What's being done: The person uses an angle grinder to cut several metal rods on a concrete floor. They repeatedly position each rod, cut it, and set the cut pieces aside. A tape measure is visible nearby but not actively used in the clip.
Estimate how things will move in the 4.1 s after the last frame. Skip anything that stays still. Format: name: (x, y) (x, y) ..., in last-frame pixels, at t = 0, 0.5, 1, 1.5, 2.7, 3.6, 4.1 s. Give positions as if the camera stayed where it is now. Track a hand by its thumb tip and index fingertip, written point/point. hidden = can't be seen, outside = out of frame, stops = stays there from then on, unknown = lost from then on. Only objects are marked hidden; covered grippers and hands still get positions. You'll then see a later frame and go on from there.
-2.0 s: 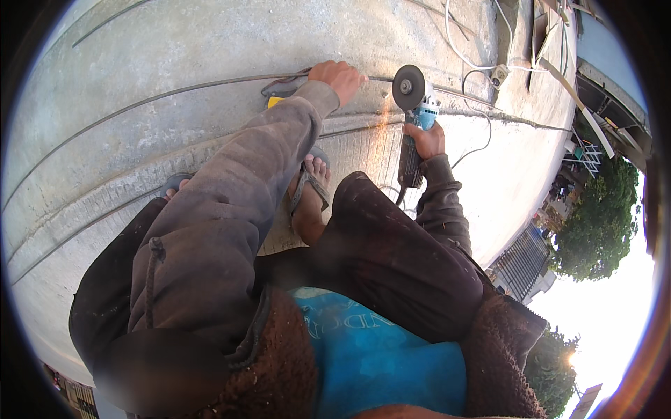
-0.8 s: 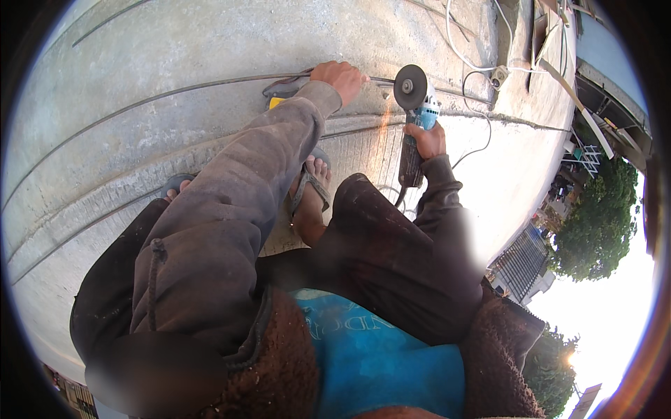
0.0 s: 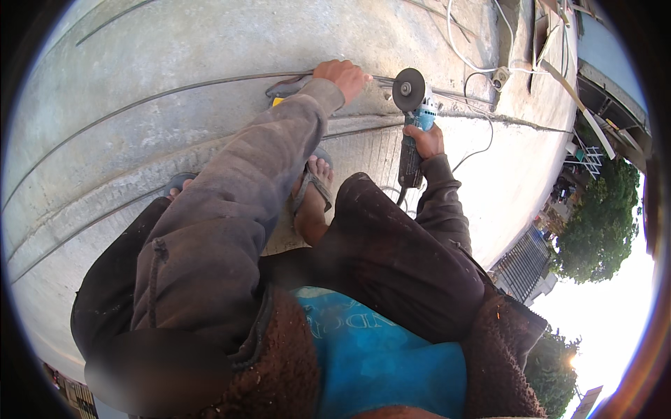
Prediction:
blue angle grinder: (417, 123) (435, 189) (427, 231) (430, 217) (426, 213) (426, 210) (432, 204)
long metal rod: (199, 84) (179, 77) (254, 65) (254, 65) (179, 75) (202, 152) (263, 72)
long metal rod: (102, 218) (102, 218) (102, 218) (102, 218) (102, 218) (228, 142) (239, 94)
short metal rod: hidden (443, 93) (462, 96) (451, 56) hidden hidden hidden
left hand: (361, 80)/(356, 81) (365, 64)/(361, 53) (422, 94)/(419, 94) (371, 31)/(377, 28) (119, 116)/(107, 114) (137, 192)/(131, 175) (175, 126)/(174, 110)
right hand: (407, 130)/(412, 123) (433, 185)/(429, 183) (428, 226)/(420, 224) (431, 213)/(422, 212) (425, 208)/(418, 205) (428, 206)/(420, 203) (436, 200)/(428, 196)

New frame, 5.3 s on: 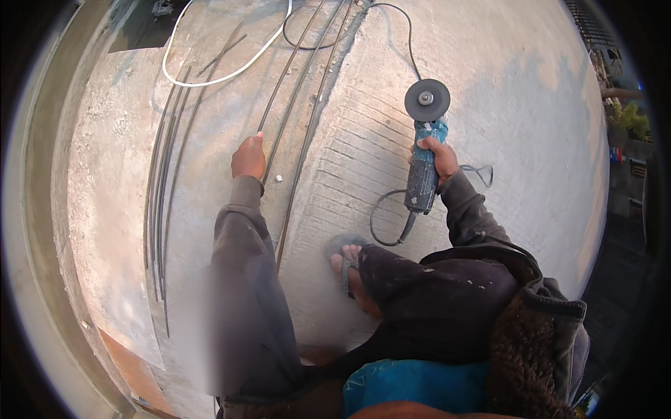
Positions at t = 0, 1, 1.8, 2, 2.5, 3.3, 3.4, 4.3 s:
long metal rod: (264, 117) (208, 289) stops
long metal rod: (297, 178) (297, 178) (297, 178) (338, 91) (336, 89) (333, 93) stops
short metal rod: (298, 89) (298, 90) (330, 73) (332, 70) stops
left hand: (259, 134)/(257, 148) (281, 132)/(271, 125) (331, 121)/(328, 117) (333, 117)/(330, 113) (327, 111)/(325, 109) (326, 116)/(322, 115) (324, 117)/(321, 117) (329, 113)/(324, 115)

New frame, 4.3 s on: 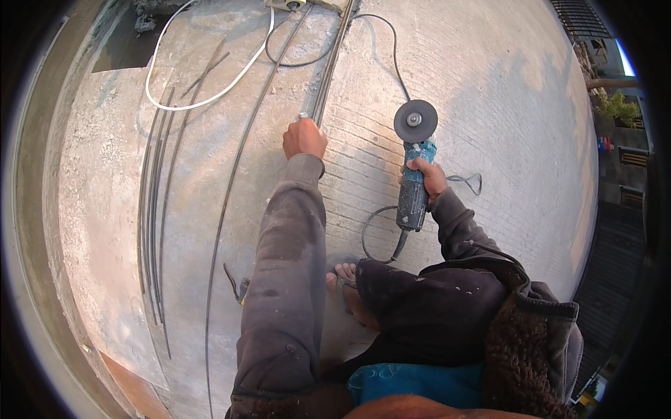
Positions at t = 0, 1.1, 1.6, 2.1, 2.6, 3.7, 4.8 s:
blue angle grinder: (416, 163) (355, 174) (353, 174) (356, 169) (369, 174) (368, 174) (358, 157)
long metal rod: (320, 117) (282, 303) (283, 304) (284, 306) (287, 299) (290, 302) (290, 307)
short metal rod: (322, 84) (297, 186) (296, 191) (297, 196) (301, 181) (311, 200) (315, 198)
left hand: (317, 133)/(312, 135) (291, 233)/(293, 225) (294, 229)/(294, 223) (293, 231)/(296, 227) (298, 229)/(295, 224) (309, 227)/(306, 234) (318, 216)/(316, 221)
right hand: (411, 163)/(406, 166) (352, 191)/(354, 169) (350, 190)/(350, 168) (352, 185)/(351, 163) (366, 189)/(366, 170) (367, 191)/(366, 168) (366, 176)/(358, 159)

